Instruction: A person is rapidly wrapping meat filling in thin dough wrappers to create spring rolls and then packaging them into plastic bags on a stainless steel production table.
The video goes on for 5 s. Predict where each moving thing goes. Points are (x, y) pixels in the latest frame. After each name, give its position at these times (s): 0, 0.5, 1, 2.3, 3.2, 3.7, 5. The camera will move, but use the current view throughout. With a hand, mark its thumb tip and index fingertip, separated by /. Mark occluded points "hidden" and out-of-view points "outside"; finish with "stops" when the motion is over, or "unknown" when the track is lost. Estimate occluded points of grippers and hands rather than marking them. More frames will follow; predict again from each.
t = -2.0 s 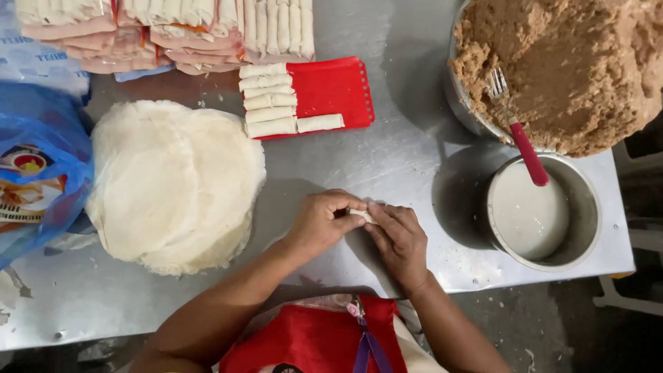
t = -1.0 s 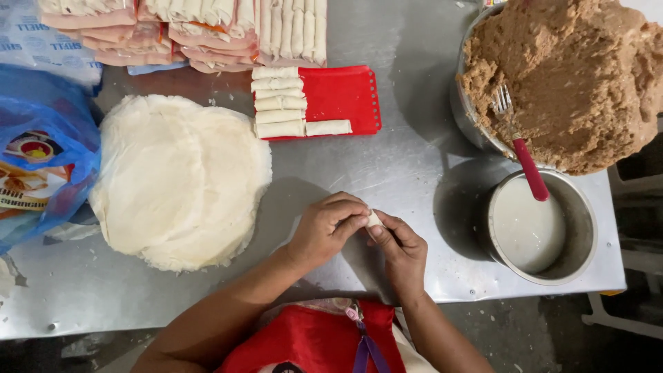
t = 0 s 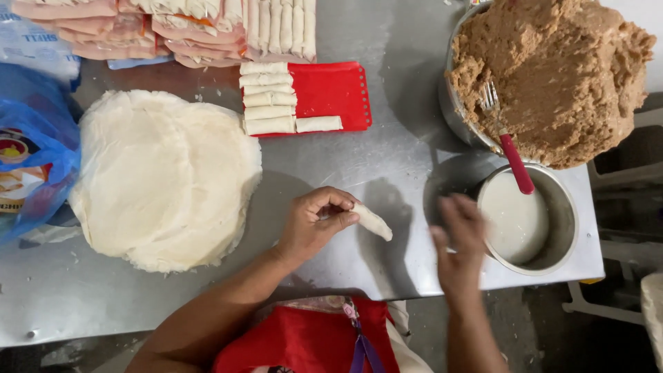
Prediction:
rolled spring roll: (371, 221) (349, 197) (319, 99) (317, 114) stops
bunch of thin dough wrappers: (163, 176) (163, 176) (163, 176) (181, 188) (303, 230) (471, 270) (389, 269)
left hand: (359, 215)/(351, 208) (342, 196)/(339, 190) (272, 145)/(251, 114) (202, 224)/(150, 167) (279, 247)/(292, 244) (285, 242)/(286, 223) (396, 276)/(394, 232)
right hand: (435, 225)/(440, 205) (352, 212)/(356, 192) (332, 111)/(329, 96) (322, 225)/(310, 219) (314, 264)/(334, 162) (455, 261)/(492, 230) (356, 300)/(360, 253)

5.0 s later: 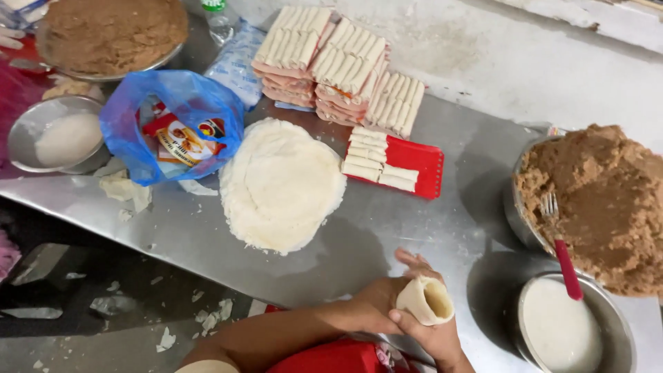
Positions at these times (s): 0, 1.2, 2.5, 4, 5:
bunch of thin dough wrappers: (426, 300) (382, 238) (402, 254) (381, 268) (377, 268)
left hand: (428, 319)/(437, 282) (359, 247)/(370, 245) (370, 283)/(351, 216) (380, 250)/(394, 233) (375, 229)/(381, 229)
right hand: (390, 313)/(406, 275) (416, 251)/(417, 234) (424, 245)/(419, 239) (392, 274)/(390, 270) (405, 259)/(403, 254)

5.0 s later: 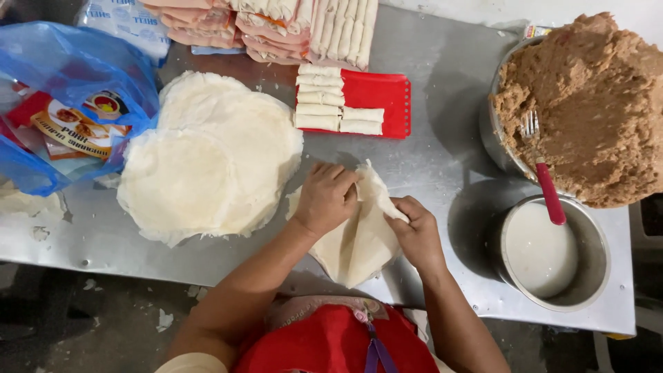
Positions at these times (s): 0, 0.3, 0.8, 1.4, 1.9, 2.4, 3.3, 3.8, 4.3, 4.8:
bunch of thin dough wrappers: (357, 228) (362, 224) (368, 222) (363, 225) (418, 218) (394, 207) (398, 198) (395, 197) (390, 199) (384, 199)
left hand: (349, 183)/(356, 182) (339, 192)/(344, 186) (342, 192)/(346, 179) (337, 211)/(345, 179) (299, 193)/(295, 183) (334, 216)/(332, 188) (364, 220)/(361, 204) (370, 221)/(369, 213) (360, 218)/(359, 213) (356, 200)/(355, 189)
right hand: (386, 211)/(383, 205) (400, 195)/(389, 196) (413, 195)/(400, 196) (420, 199)/(412, 196) (481, 199)/(468, 193) (388, 221)/(393, 212) (352, 227)/(359, 225) (367, 214)/(363, 218) (363, 216)/(362, 217) (397, 210)/(393, 210)

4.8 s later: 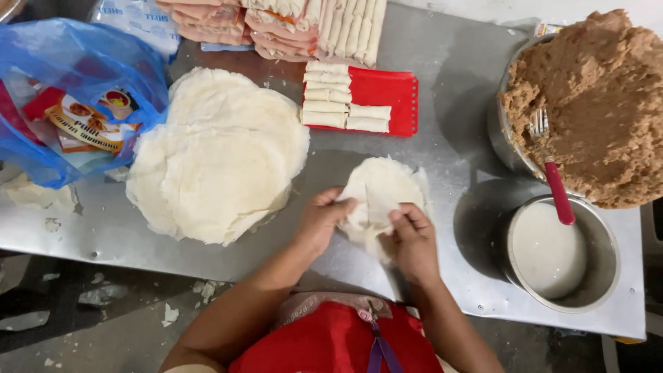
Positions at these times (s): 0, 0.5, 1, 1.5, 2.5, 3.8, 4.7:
bunch of thin dough wrappers: (383, 202) (374, 220) (363, 216) (268, 191) (374, 200) (366, 212) (346, 215)
left hand: (355, 203)/(355, 191) (357, 211)/(362, 204) (339, 186)/(334, 191) (241, 170)/(241, 168) (351, 217)/(349, 193) (334, 207)/(337, 201) (307, 177)/(313, 175)
right hand: (396, 213)/(392, 213) (367, 207)/(378, 184) (415, 199)/(411, 202) (451, 205)/(447, 205) (356, 219)/(354, 211) (371, 211)/(374, 191) (397, 194)/(387, 202)

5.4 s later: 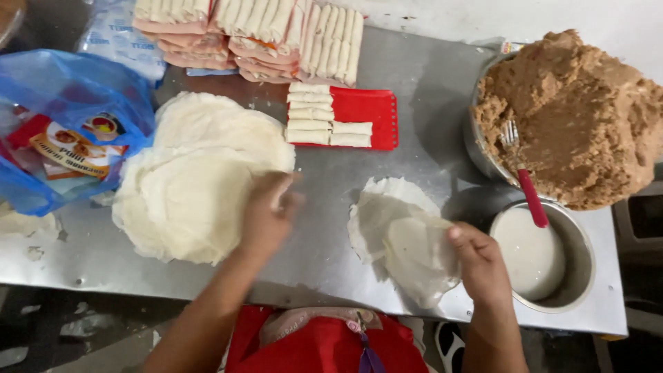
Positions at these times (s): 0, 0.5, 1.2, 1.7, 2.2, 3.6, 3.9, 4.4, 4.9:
fork with red handle: (523, 173) (523, 173) (539, 178) (555, 193) (420, 240) (556, 187) (529, 183) (538, 192) (538, 192)
single round dough wrapper: (392, 218) (352, 209) (359, 224) (359, 224) (359, 224) (360, 225) (364, 217) (359, 220) (358, 218)
small portion of meat filling: hidden hidden hidden hidden (389, 226) (355, 247) hidden hidden hidden
left hand: (299, 195)/(297, 174) (217, 170)/(201, 142) (358, 282)/(367, 256) (343, 268)/(349, 259) (347, 263)/(345, 267) (348, 260)/(355, 260) (354, 226)/(366, 221) (341, 241)/(348, 241) (359, 243)/(364, 237)
right hand: (453, 229)/(442, 233) (397, 252)/(408, 222) (544, 196)/(550, 181) (579, 222)/(555, 190) (442, 255)/(422, 236) (579, 208)/(577, 191) (501, 211)/(514, 173) (380, 253)/(378, 253) (375, 263)/(380, 258)

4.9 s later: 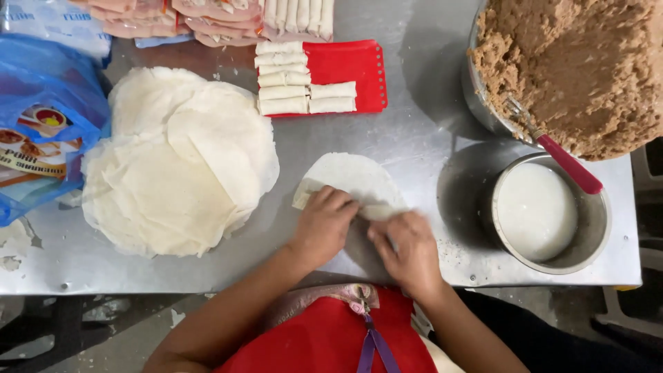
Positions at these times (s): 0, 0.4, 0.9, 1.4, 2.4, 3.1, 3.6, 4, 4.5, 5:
single round dough wrapper: (348, 189) (342, 186) (347, 185) (344, 199) (345, 199) (345, 191) (345, 190) (350, 181) (349, 187) (358, 179)
left hand: (351, 214)/(357, 208) (326, 215)/(339, 199) (335, 212)/(344, 210) (333, 230)/(342, 220) (329, 233)/(340, 206) (339, 213)/(343, 212) (338, 186)/(338, 186) (344, 196)/(347, 191) (337, 183)/(336, 180) (351, 200)/(355, 169)
right hand: (370, 234)/(374, 228) (353, 222)/(359, 215) (348, 227)/(349, 207) (471, 240)/(495, 221) (344, 239)/(350, 203) (346, 221)/(351, 207) (355, 189)/(358, 190) (351, 199)/(356, 191) (363, 187)/(363, 186) (376, 183)/(360, 176)

